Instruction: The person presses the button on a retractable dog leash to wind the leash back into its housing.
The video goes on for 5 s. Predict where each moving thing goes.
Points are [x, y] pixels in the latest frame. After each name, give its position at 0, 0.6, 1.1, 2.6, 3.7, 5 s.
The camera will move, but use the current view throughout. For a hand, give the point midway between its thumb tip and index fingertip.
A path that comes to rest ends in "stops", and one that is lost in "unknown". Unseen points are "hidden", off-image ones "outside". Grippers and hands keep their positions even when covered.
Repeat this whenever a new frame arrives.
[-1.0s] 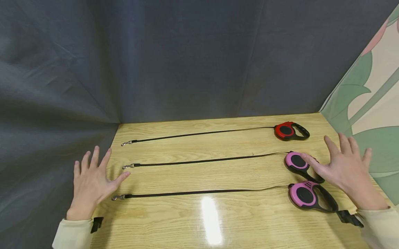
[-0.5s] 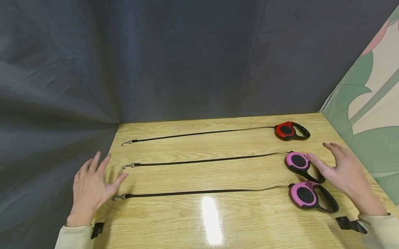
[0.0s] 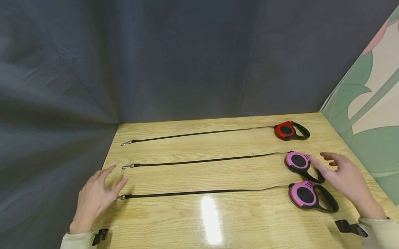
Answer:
pink retractable dog leash: [310, 196] [310, 196] [310, 196] [314, 194] [309, 180] [313, 164]
left hand: [126, 172] [131, 182] [131, 193] [127, 194] [113, 177] [107, 169]
right hand: [320, 157] [323, 176] [322, 185] [329, 181] [323, 167] [334, 156]

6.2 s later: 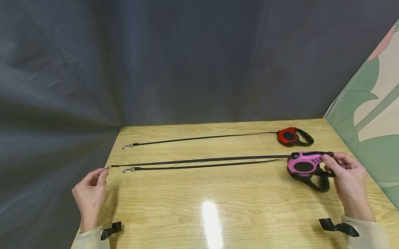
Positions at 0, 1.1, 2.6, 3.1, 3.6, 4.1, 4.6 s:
pink retractable dog leash: [308, 164] [300, 164] [292, 162] [290, 162] [288, 162] [285, 161] [282, 161]
left hand: [109, 170] [113, 170] [120, 170] [123, 169] [126, 169] [127, 169] [130, 169]
right hand: [331, 157] [320, 156] [311, 155] [309, 155] [307, 155] [302, 154] [300, 154]

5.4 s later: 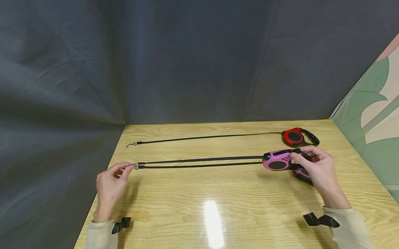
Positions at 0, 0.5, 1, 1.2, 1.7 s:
pink retractable dog leash: [282, 160] [279, 161] [277, 161] stops
right hand: [298, 155] [295, 155] [293, 154] [293, 154] [288, 154]

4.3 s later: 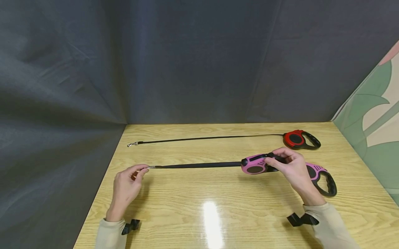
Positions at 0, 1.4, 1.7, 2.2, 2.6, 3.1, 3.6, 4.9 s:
pink retractable dog leash: [259, 164] [251, 166] [250, 167] [246, 169] [243, 170] [238, 171] [235, 170] [225, 172]
left hand: [152, 168] [159, 173] [161, 174] [164, 174] [167, 175] [169, 176] [174, 175] [184, 176]
right hand: [272, 158] [262, 160] [261, 161] [257, 162] [253, 163] [248, 164] [244, 165] [235, 167]

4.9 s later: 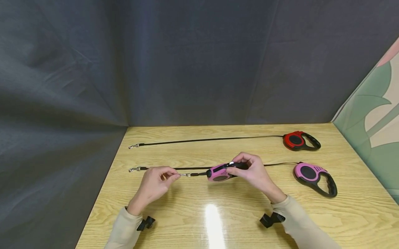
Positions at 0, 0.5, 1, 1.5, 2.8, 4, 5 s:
pink retractable dog leash: [224, 172] [222, 172] [220, 173] [216, 173] [218, 193] stops
left hand: [184, 177] [187, 177] [189, 179] [202, 181] [208, 197] [158, 167] [142, 166]
right hand: [235, 168] [231, 168] [231, 167] [230, 165] [231, 186] [280, 164] [329, 168]

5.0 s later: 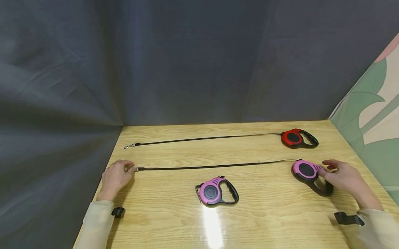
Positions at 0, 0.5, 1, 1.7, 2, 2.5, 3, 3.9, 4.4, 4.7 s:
pink retractable dog leash: [310, 174] [311, 174] [311, 172] [321, 167] [322, 164] [324, 156] [326, 157] [315, 146] [310, 146] [310, 143]
left hand: [139, 167] [138, 171] [134, 174] [131, 174] [127, 170] [119, 162] stops

